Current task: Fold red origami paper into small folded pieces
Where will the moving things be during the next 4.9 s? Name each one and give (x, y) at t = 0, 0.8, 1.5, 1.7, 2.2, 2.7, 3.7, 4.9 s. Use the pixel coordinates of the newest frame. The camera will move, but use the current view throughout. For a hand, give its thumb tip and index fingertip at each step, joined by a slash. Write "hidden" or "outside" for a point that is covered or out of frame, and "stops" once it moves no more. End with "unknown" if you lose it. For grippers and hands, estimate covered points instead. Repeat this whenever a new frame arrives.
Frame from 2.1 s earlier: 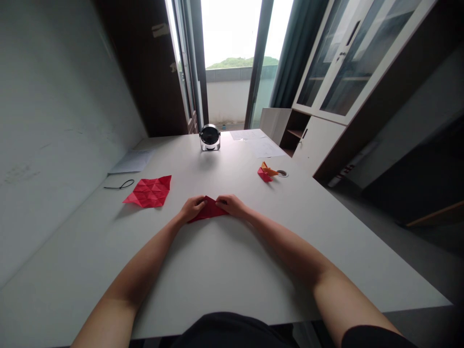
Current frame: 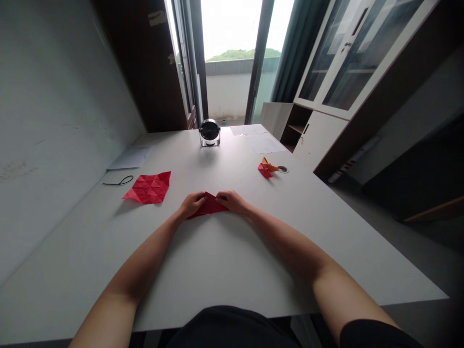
folded red origami paper: (209, 205) (209, 205) (209, 205) (209, 205) (209, 205) (209, 205) (210, 197) (209, 192)
left hand: (207, 198)/(209, 201) (206, 198)/(208, 200) (207, 198)/(209, 201) (206, 198)/(209, 201) (206, 198)/(208, 201) (207, 198)/(207, 202) (205, 193)/(206, 197) (204, 191)/(205, 185)
right hand: (218, 200)/(216, 202) (218, 200)/(216, 202) (218, 200)/(217, 202) (218, 200)/(217, 201) (218, 200)/(217, 202) (218, 199)/(217, 201) (223, 189)/(224, 193) (224, 188)/(223, 188)

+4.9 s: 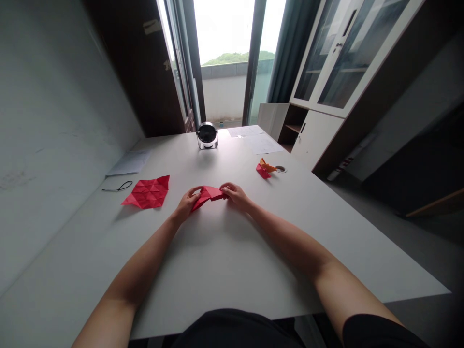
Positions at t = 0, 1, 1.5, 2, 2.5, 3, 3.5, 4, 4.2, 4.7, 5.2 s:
right hand: (223, 190)/(221, 191) (221, 192)/(218, 187) (222, 192)/(218, 188) (220, 191)/(216, 192) (215, 197)/(213, 196) (216, 199)/(213, 190) (221, 198)/(213, 190) (220, 198)/(214, 194) stops

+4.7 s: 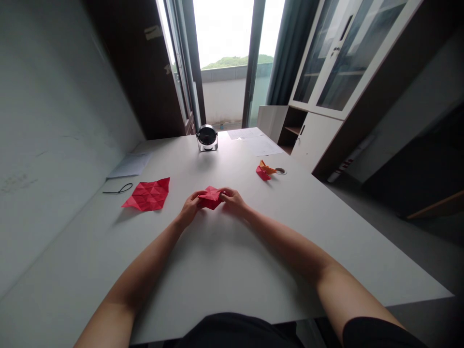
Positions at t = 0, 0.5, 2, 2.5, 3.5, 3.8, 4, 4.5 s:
folded red origami paper: (210, 198) (213, 197) (213, 208) (213, 213) (211, 196) stops
left hand: (204, 198)/(206, 193) (206, 202)/(209, 194) (209, 201)/(211, 200) (208, 201)/(209, 204) (201, 195)/(201, 195) (201, 194)/(198, 194) (205, 197)/(203, 197) (208, 200)/(207, 198)

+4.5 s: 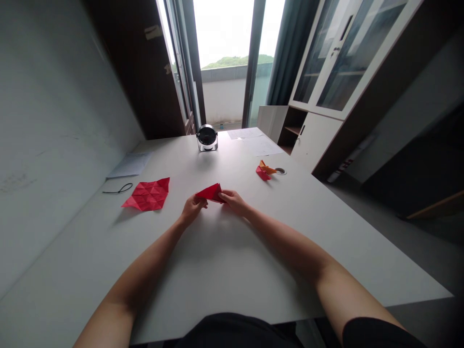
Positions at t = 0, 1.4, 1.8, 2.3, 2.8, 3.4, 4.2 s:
folded red origami paper: (210, 193) (209, 204) stops
right hand: (220, 194)/(216, 197) (216, 204)/(219, 202) stops

